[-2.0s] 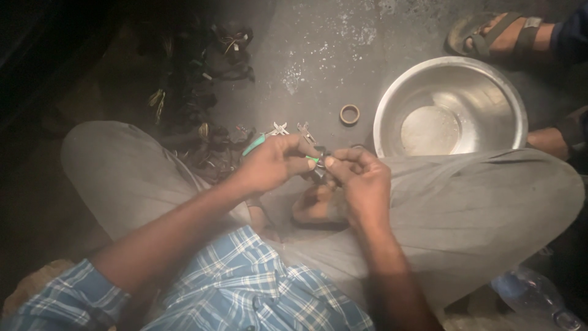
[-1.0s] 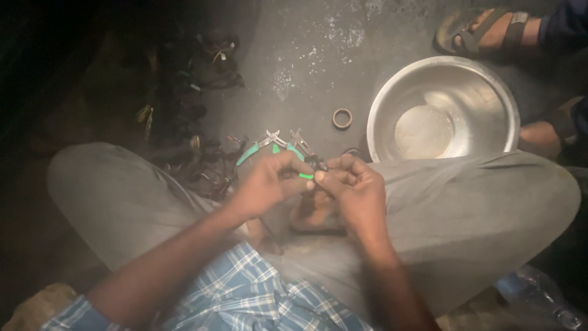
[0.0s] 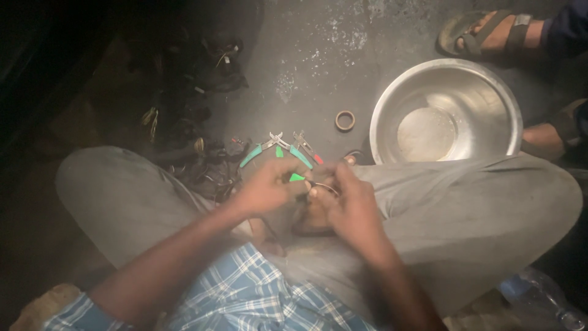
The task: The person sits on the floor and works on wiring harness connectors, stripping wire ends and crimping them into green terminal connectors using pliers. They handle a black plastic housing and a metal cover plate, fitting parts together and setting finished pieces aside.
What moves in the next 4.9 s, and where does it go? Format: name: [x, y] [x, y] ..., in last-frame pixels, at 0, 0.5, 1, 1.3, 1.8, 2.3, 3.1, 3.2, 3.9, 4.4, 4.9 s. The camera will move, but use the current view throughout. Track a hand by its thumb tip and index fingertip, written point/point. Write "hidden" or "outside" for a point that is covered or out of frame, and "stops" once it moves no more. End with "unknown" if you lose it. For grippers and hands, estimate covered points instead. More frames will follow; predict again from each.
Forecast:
black switch housing with wires and green connector: [307, 183] [305, 193] [304, 189] [304, 178] [302, 181] [296, 180] [293, 184] [296, 187] [291, 185] [289, 179] [299, 167]
left hand: [306, 186]/[309, 178] [301, 187]/[304, 188] [300, 188]/[307, 190] [304, 185]/[311, 184] [299, 185]/[301, 176] [296, 184]/[298, 178] [293, 190]/[295, 183] [290, 190]/[292, 180] [290, 188]/[293, 187] [289, 183]/[293, 183] [278, 159]/[286, 159]
right hand: [314, 188]/[317, 169] [320, 202]/[306, 170] [316, 197]/[309, 183] [317, 184]/[313, 179] [313, 176]/[318, 166] [305, 199]/[307, 172] [304, 192]/[307, 180] [303, 190]/[307, 177] [296, 201]/[301, 187] [297, 199]/[302, 188] [339, 153]/[317, 153]

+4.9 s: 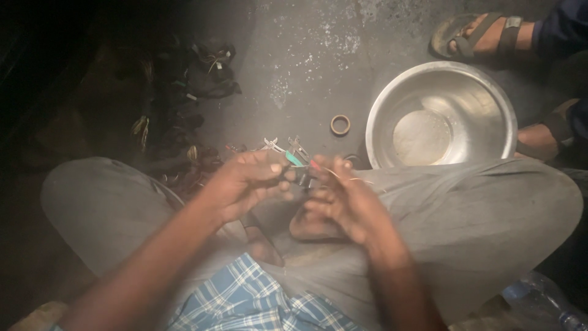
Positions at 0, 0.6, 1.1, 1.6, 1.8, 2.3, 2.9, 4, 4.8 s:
black switch housing with wires and green connector: [299, 175] [314, 164] [310, 177] [313, 179] [314, 182] [306, 180] [306, 188] [305, 182] [298, 177]
left hand: [278, 168]/[285, 167] [274, 172]/[284, 162] [298, 194]/[298, 192] [304, 198]/[305, 189] [308, 202]/[318, 195] [306, 192]/[312, 183] [303, 201]/[305, 191] [291, 168]/[302, 158] [283, 161]/[294, 156]
right hand: [338, 160]/[316, 160] [323, 165]/[349, 144] [330, 163]/[351, 145] [328, 164]/[342, 148] [330, 165]/[342, 152] [314, 198]/[318, 190] [313, 205]/[323, 188] [316, 199]/[315, 192] [298, 201]/[304, 190]

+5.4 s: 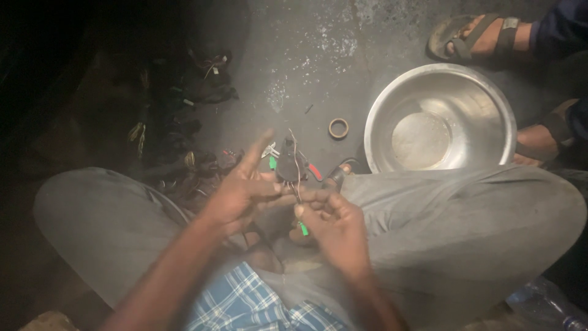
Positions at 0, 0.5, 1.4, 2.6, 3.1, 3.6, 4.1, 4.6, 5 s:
black switch housing with wires and green connector: [295, 192] [295, 183] [296, 208] [251, 168] [251, 159] [234, 148] [260, 172] [251, 182] [266, 214]
teal-handled pliers: [270, 154] [270, 154] [270, 154] [270, 154] [282, 183] [342, 180] [325, 183] [351, 213] [312, 234]
left hand: [278, 182]/[274, 138] [287, 180]/[297, 173] [291, 196]/[303, 188] [245, 167]/[251, 132] [244, 156]/[246, 135] [227, 149]/[245, 142] [262, 169]/[287, 169] [241, 172]/[280, 152] [254, 205]/[269, 169]
right hand: [299, 211]/[300, 197] [305, 195]/[306, 177] [297, 198]/[296, 199] [286, 168]/[294, 154] [278, 183]/[283, 182] [328, 215]/[312, 181] [317, 181]/[300, 174] [336, 208]/[337, 169] [316, 235]/[317, 188]

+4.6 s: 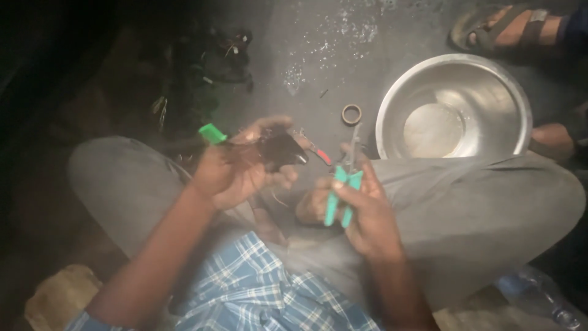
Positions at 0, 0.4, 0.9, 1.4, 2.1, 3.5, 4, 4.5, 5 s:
black switch housing with wires and green connector: [257, 149] [269, 181] [277, 185] [280, 192] [280, 200] [288, 192] [286, 191] [283, 192] [282, 187]
teal-handled pliers: [348, 177] [307, 189] [273, 192] [289, 185] [307, 201] [305, 200] [305, 202] [284, 218] [288, 211]
left hand: [248, 138]/[287, 123] [258, 171]/[275, 138] [265, 187]/[279, 153] [266, 195]/[283, 160] [271, 202]/[287, 169] [279, 195]/[298, 171] [276, 190]/[295, 169] [272, 189]/[290, 163] [271, 187]/[294, 165]
right hand: [339, 185]/[344, 148] [317, 209]/[322, 164] [323, 216]/[311, 176] [310, 214]/[313, 183] [315, 215]/[308, 184] [321, 210]/[317, 184] [320, 211]/[317, 182] [302, 225]/[306, 181] [298, 230]/[303, 178]

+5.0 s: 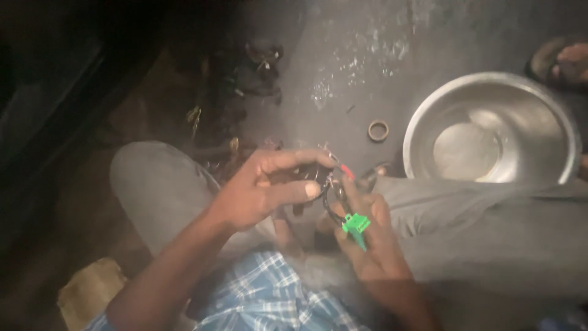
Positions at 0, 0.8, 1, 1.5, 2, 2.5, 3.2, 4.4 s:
black switch housing with wires and green connector: [325, 190] [323, 186] [319, 190] [317, 181] [320, 185] [309, 187] [290, 160] [309, 149]
teal-handled pliers: [349, 211] [346, 212] [343, 215] [347, 196] [339, 209] [349, 210] [330, 158] [335, 153]
left hand: [315, 190]/[337, 168] [308, 187]/[327, 165] [309, 186]/[327, 164] [306, 182]/[322, 160] [309, 186]/[326, 164] [301, 182]/[323, 165] [282, 162]/[286, 129] [300, 170]/[294, 104]
right hand: [337, 236]/[343, 182] [339, 237]/[337, 178] [340, 239]/[334, 193] [348, 231]/[348, 173] [339, 228]/[340, 180] [345, 224]/[345, 181] [331, 169]/[311, 179] [311, 186]/[334, 166]

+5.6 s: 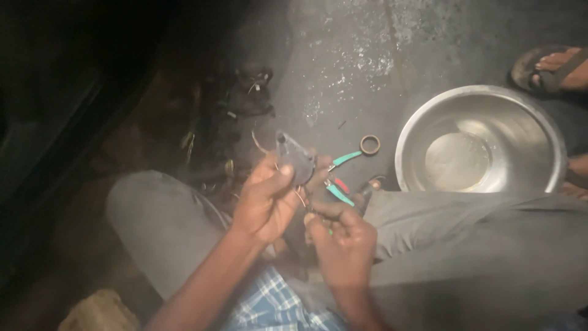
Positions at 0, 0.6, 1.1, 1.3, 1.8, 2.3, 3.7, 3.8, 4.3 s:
black switch housing with wires and green connector: [303, 188] [296, 195] [302, 191] [316, 194] [318, 198] [319, 201] [309, 160] [312, 154] [313, 149]
teal-handled pliers: [331, 173] [331, 173] [331, 173] [331, 173] [331, 173] [331, 173] [331, 173] [331, 173] [342, 167]
left hand: [290, 168]/[302, 149] [285, 173]/[289, 149] [270, 174]/[279, 146] [271, 185]/[254, 146] [298, 207]/[299, 188] [297, 198]/[300, 191] [286, 158]/[283, 159] [287, 160]/[284, 161] [289, 157]/[290, 157]
right hand: [312, 221]/[314, 208] [304, 212]/[303, 197] [310, 211]/[308, 201] [325, 211]/[325, 201] [326, 214]/[329, 203] [326, 214]/[326, 205] [338, 168]/[342, 168] [339, 184]/[339, 184] [330, 191]/[336, 188]

